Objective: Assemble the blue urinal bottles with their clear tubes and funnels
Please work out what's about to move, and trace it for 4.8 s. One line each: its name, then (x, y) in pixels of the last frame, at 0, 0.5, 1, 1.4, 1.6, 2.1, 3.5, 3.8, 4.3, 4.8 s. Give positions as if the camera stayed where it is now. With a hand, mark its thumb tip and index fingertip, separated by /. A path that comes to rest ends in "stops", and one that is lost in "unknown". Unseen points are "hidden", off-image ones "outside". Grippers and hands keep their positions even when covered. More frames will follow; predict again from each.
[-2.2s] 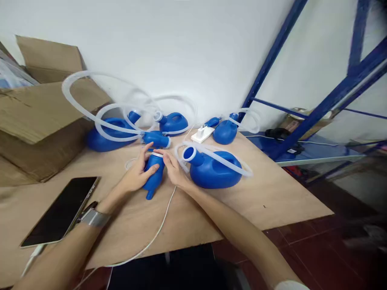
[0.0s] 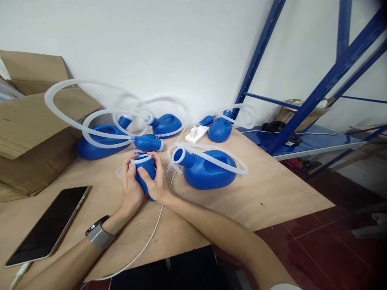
blue funnel with handle: (145, 173) (148, 172) (149, 166) (146, 172) (149, 174) hidden (142, 172) stops
translucent round funnel lid: (120, 172) (124, 168) (128, 164) (131, 152) (135, 155) (142, 156) (125, 159) (125, 163) (124, 165) (125, 167)
right hand: (136, 169)/(145, 153) (142, 162)/(152, 149) (151, 153)/(150, 150) (150, 156)/(146, 156) (150, 155)/(140, 165) unknown

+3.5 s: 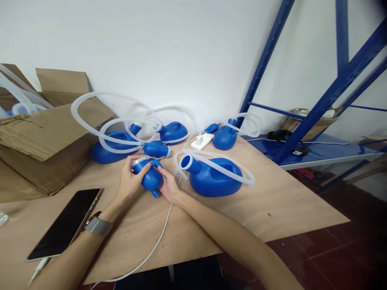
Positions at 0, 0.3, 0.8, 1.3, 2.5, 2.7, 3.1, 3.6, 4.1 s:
blue funnel with handle: (151, 177) (149, 182) (150, 180) (151, 180) (152, 184) (152, 184) (146, 171) (136, 166) (137, 170)
translucent round funnel lid: (137, 164) (137, 168) (136, 170) (136, 171) hidden hidden (129, 168) hidden hidden
left hand: (151, 163)/(144, 158) (151, 166)/(149, 156) (151, 168)/(150, 160) (151, 166)/(150, 167) (151, 172)/(147, 175) (150, 172)/(149, 171) (141, 160)/(138, 159) (125, 158)/(124, 160) (128, 159)/(127, 162)
right hand: (156, 166)/(152, 161) (156, 167)/(153, 158) (156, 167)/(154, 158) (157, 166)/(150, 158) (156, 170)/(145, 167) (156, 171)/(145, 166) (159, 168)/(157, 156) (160, 170)/(160, 157) (161, 175)/(157, 165)

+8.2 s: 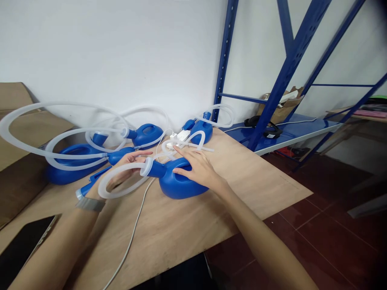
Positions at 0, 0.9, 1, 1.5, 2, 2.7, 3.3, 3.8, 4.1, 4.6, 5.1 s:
blue funnel with handle: (92, 184) (92, 184) (92, 184) (92, 184) (92, 184) (100, 182) (96, 181) (97, 179) (96, 181) (97, 181) (70, 174)
clear tube with cap: (124, 169) (189, 148) (189, 148) (191, 148) (188, 148) (214, 162) (197, 171) (178, 167) (173, 161) (168, 147) (178, 148)
left hand: (151, 161)/(154, 153) (157, 159)/(157, 163) (157, 157)/(156, 162) (158, 158)/(153, 164) (114, 147)/(113, 150) (109, 178)/(103, 171) (105, 176)/(99, 170) (108, 180)/(102, 168) (107, 179)/(100, 167) (109, 181)/(101, 167) (80, 168)/(71, 162)
right hand: (174, 169)/(173, 146) (171, 174)/(161, 169) (171, 174)/(161, 169) (171, 173)/(162, 169) (181, 156)/(178, 144) (225, 144)/(225, 141) (192, 147)/(197, 144) (141, 163)/(151, 161) (141, 152)/(141, 146) (120, 133)/(130, 134) (122, 159)/(125, 156)

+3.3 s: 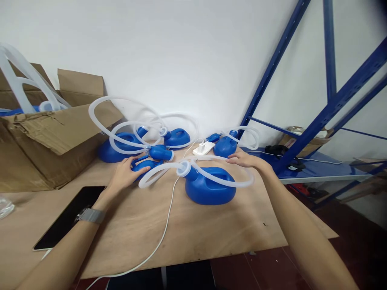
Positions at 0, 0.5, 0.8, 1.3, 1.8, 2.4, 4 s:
blue funnel with handle: (144, 167) (145, 165) (145, 167) (145, 167) (134, 156) (140, 159) (153, 135)
clear tube with cap: (224, 182) (210, 173) (214, 168) (229, 156) (234, 159) (239, 160) (250, 159)
left hand: (149, 165)/(141, 158) (150, 169)/(144, 157) (150, 167)/(142, 156) (151, 169)/(144, 156) (138, 153)/(127, 147) (144, 158)/(132, 148) (113, 121)/(118, 104)
right hand: (224, 159)/(225, 158) (179, 162)/(184, 162) (187, 153)/(184, 147) (188, 136)/(188, 137) (179, 155)/(176, 153) (189, 149)/(185, 148) (184, 144)/(186, 144)

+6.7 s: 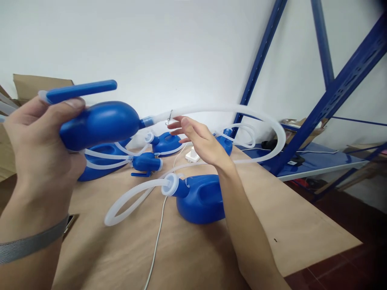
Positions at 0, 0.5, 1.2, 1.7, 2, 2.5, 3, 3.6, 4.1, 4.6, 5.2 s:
blue funnel with handle: (100, 123) (104, 125) (106, 126) (100, 129) (102, 129) (97, 128) (100, 126) (100, 125) (99, 127) (98, 131) (195, 156)
translucent round funnel lid: (52, 128) (45, 123) (47, 126) (35, 130) (32, 131) (23, 129) (30, 128) (29, 127) (29, 127) (23, 125) (175, 157)
clear tube with cap: (260, 115) (268, 127) (275, 129) (279, 140) (279, 134) (270, 145) (279, 137) (280, 129) (279, 132) (277, 132) (296, 162)
left hand: (85, 106)/(86, 101) (95, 108)/(82, 109) (93, 113)/(81, 113) (80, 117)/(64, 117) (79, 116)/(61, 117) (81, 116)/(65, 111) (84, 109)/(67, 115) (80, 108)/(63, 112) (84, 109)/(65, 114) (87, 112)/(72, 112) (155, 205)/(167, 171)
right hand: (176, 117)/(166, 125) (171, 118)/(163, 132) (158, 129)/(154, 139) (154, 133)/(155, 149) (145, 132)/(145, 150) (148, 132)/(147, 145) (148, 131)/(147, 145) (150, 129)/(148, 143) (148, 130)/(144, 140) (153, 144)/(151, 119) (203, 166)/(199, 141)

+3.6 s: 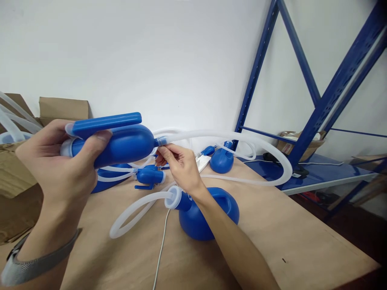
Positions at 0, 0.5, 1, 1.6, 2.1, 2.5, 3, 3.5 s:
blue funnel with handle: (117, 144) (116, 145) (114, 148) (196, 169) (191, 179) (266, 167) (290, 172) (258, 175)
translucent round funnel lid: (67, 148) (66, 148) (61, 147) (178, 170) (174, 177) (240, 152) (270, 155) (239, 173)
blue urinal bottle: (207, 214) (207, 214) (207, 214) (207, 214) (210, 219) (259, 206) (284, 208) (265, 189)
clear tube with cap: (268, 147) (269, 149) (267, 150) (292, 176) (284, 202) (186, 165) (207, 127) (207, 158)
left hand: (104, 132)/(90, 135) (107, 133)/(91, 136) (108, 134)/(96, 134) (159, 218)/(170, 184) (164, 190)/(158, 192) (159, 173)/(171, 163) (158, 170)/(160, 167) (160, 178)/(161, 178)
right hand: (157, 147)/(155, 159) (155, 147)/(151, 155) (159, 160)/(158, 138) (204, 179)/(200, 154) (207, 212)/(194, 166) (256, 184)/(258, 153) (279, 180)/(288, 165) (267, 177)/(259, 172)

